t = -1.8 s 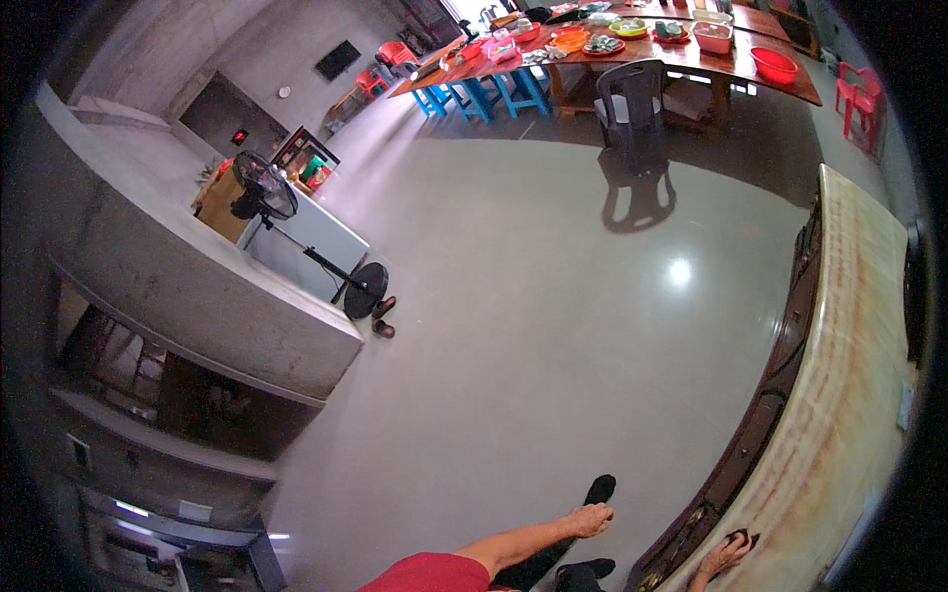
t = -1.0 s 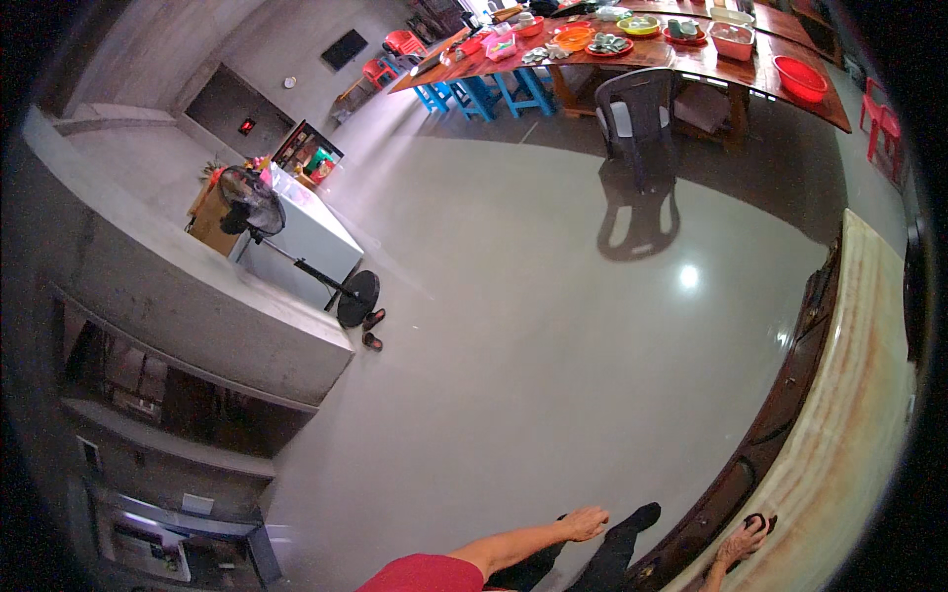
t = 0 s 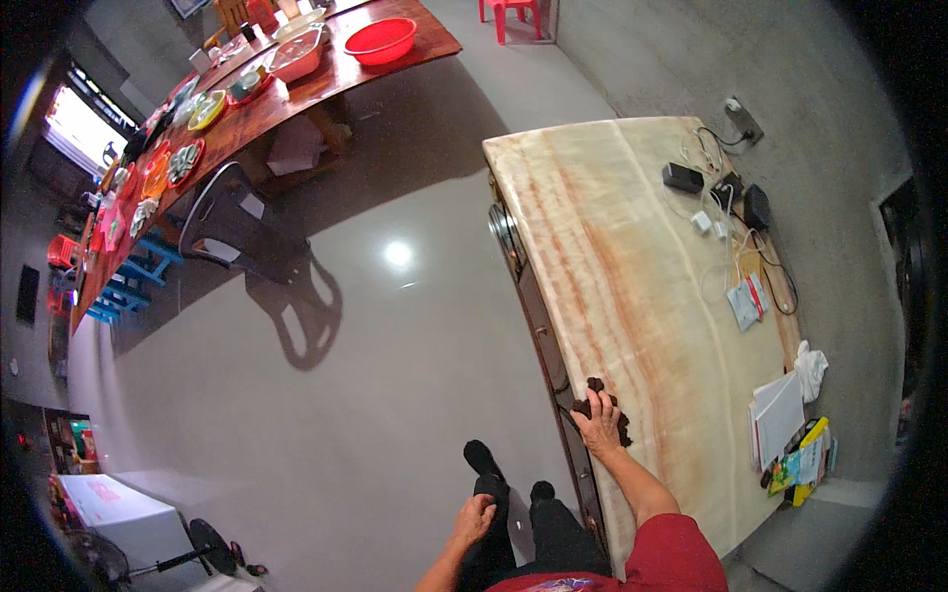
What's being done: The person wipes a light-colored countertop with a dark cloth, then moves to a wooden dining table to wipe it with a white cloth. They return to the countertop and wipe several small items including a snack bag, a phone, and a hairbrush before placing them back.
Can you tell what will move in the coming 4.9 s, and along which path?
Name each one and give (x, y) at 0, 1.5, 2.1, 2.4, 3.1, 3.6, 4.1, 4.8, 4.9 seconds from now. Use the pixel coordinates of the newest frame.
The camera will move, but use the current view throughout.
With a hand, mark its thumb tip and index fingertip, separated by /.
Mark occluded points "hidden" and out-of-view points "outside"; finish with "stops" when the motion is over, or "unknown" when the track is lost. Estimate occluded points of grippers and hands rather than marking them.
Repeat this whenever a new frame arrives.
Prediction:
dark brown cloth: (601, 408) (514, 159) (578, 316) (599, 369) (627, 506) (621, 587) (605, 584) (653, 568) (670, 564)
left hand: (495, 506)/(490, 498) (476, 370)/(473, 370) (438, 431)/(436, 425) (449, 453)/(445, 447) (509, 539)/(505, 530) (502, 564)/(501, 555) (490, 581)/(485, 568) outside/(595, 591) outside/(594, 587)
right hand: (580, 416)/(576, 412) (502, 171)/(496, 154) (577, 340)/(554, 314) (594, 396)/(575, 371) (611, 525)/(608, 506) (620, 586)/(637, 577) (610, 584)/(623, 574) (639, 579)/(651, 567) (657, 574)/(669, 562)

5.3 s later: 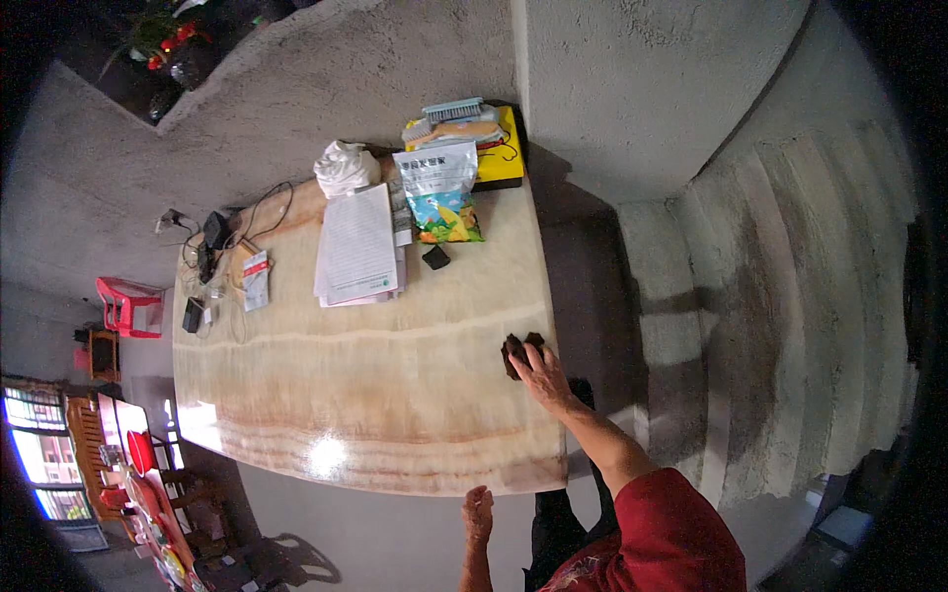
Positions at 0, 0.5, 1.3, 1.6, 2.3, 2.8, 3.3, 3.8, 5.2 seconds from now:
dark brown cloth: (520, 352) (534, 229) (558, 342) (564, 415) (577, 424) (482, 480) (467, 477) (523, 472) outside
left hand: (489, 493)/(485, 488) (521, 394)/(469, 367) (529, 398)/(476, 358) (530, 392)/(474, 361) (487, 519)/(466, 513) (500, 548)/(487, 545) (531, 556)/(521, 555) (535, 577)/(529, 574) outside
right hand: (532, 370)/(513, 354) (534, 239)/(542, 217) (558, 323)/(551, 342) (562, 397)/(552, 414) (571, 413)/(581, 409) (514, 486)/(498, 477) (494, 487)/(491, 478) (549, 472)/(549, 466) outside

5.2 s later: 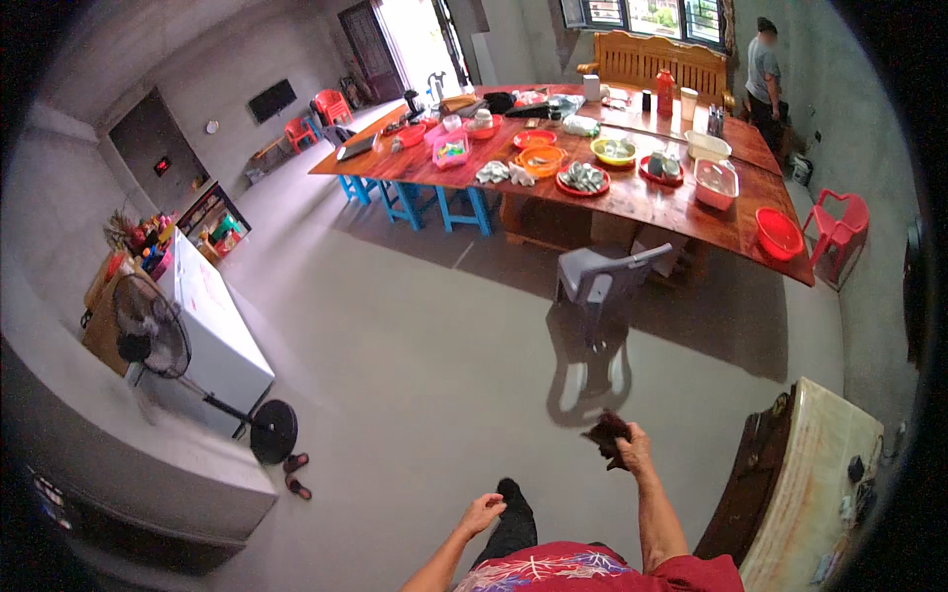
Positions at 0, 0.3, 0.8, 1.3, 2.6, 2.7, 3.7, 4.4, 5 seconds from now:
dark brown cloth: (609, 437) (612, 423) (513, 281) (448, 219) (456, 176) (457, 176) (464, 179) (464, 179) hidden
white cloth: (493, 173) (493, 173) (493, 173) (493, 173) (493, 173) (493, 173) (479, 174) (495, 211) (515, 285)
left hand: (503, 507)/(499, 500) (473, 426)/(471, 424) (494, 290)/(483, 276) (457, 223)/(452, 222) (461, 179)/(455, 180) (462, 180)/(456, 180) (472, 176)/(474, 167) (505, 193)/(507, 200) (539, 260)/(534, 278)
right hand: (621, 443)/(625, 435) (616, 404)/(624, 407) (518, 289)/(514, 281) (449, 214)/(452, 218) (507, 196)/(512, 197) (509, 195)/(514, 197) (482, 171)/(485, 171) (499, 208)/(494, 213) (489, 286)/(492, 290)

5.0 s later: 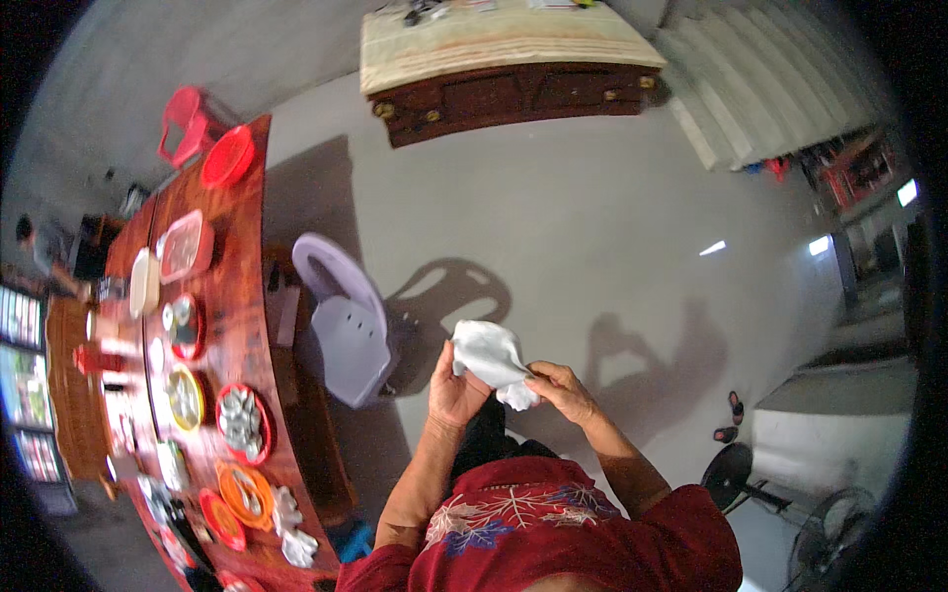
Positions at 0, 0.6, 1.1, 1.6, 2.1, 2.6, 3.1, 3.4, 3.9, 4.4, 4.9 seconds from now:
white cloth: (492, 360) (687, 194) (708, 106) (724, 78) (716, 37) (712, 28) (702, 18) (678, 10) outside outside outside
left hand: (445, 343)/(477, 330) (676, 261)/(680, 251) (700, 120)/(696, 121) (724, 88)/(721, 91) (704, 33)/(703, 34) (706, 27)/(703, 26) (690, 17)/(687, 17) (663, 18)/(663, 20) (637, 1)/(637, 5) outside outside
right hand: (528, 379)/(521, 380) (703, 203)/(674, 193) (718, 120)/(695, 116) (730, 87)/(720, 90) (719, 48)/(716, 43) (713, 39)/(710, 40) (700, 21)/(697, 22) (679, 14)/(674, 15) outside outside outside

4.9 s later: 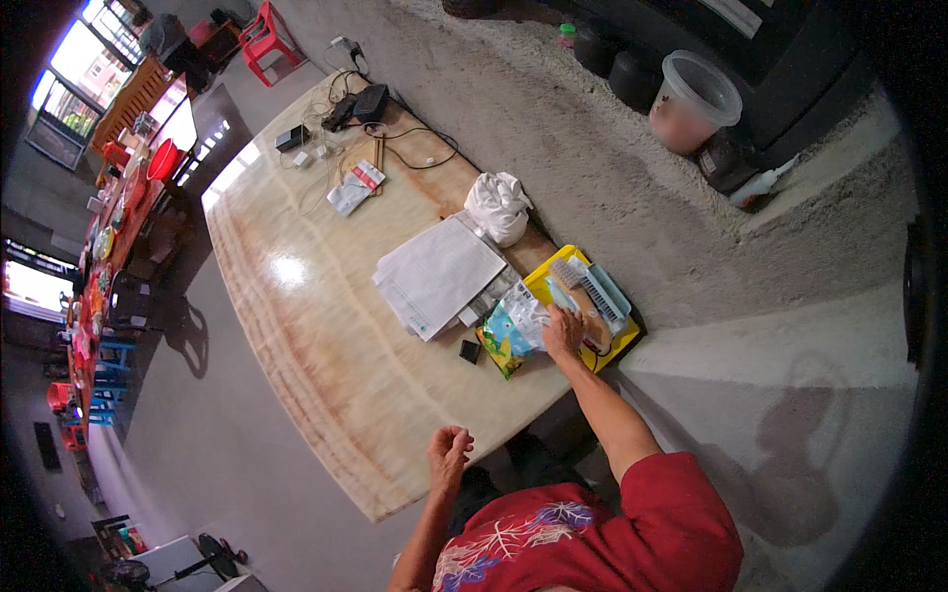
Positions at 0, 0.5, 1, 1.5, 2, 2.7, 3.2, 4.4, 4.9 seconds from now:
white cloth: (554, 326) (502, 372) (434, 501) (380, 519) (377, 464) (402, 472) (333, 474) (375, 489) (371, 519)
silver and blue snack bag: (514, 327) (477, 356) (392, 535) (424, 483) (395, 523) (372, 507) (410, 505) (343, 459) (333, 460)
left hand: (465, 431)/(463, 434) (431, 427)/(421, 417) (396, 527)/(408, 475) (430, 512)/(424, 489) (428, 539)/(428, 516) (398, 535)/(398, 504) (418, 533)/(418, 514) (356, 496)/(362, 472) (333, 474)/(347, 459)
right hand: (548, 323)/(550, 313) (520, 373)/(509, 364) (438, 517)/(416, 492) (371, 525)/(344, 508) (397, 473)/(380, 463) (410, 486)/(389, 474) (346, 484)/(329, 472) (391, 503)/(383, 495) (384, 530)/(371, 526)

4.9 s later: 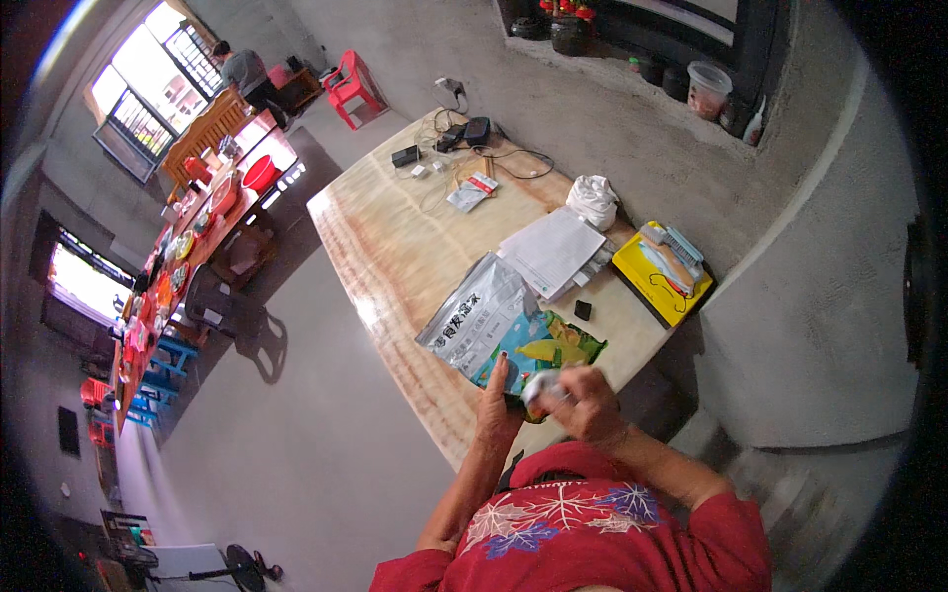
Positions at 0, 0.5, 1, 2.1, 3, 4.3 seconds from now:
white cloth: (542, 389) (535, 376) (558, 315) (470, 311) (489, 415) (551, 350)
left hand: (497, 360)/(508, 353) (500, 351)/(514, 342) (513, 361)/(530, 348) unknown
right hand: (551, 406)/(543, 394) (544, 396)/(529, 382) (571, 337)/(560, 314) (490, 334)/(473, 312) (514, 437)/(499, 421) (552, 375)/(549, 346)

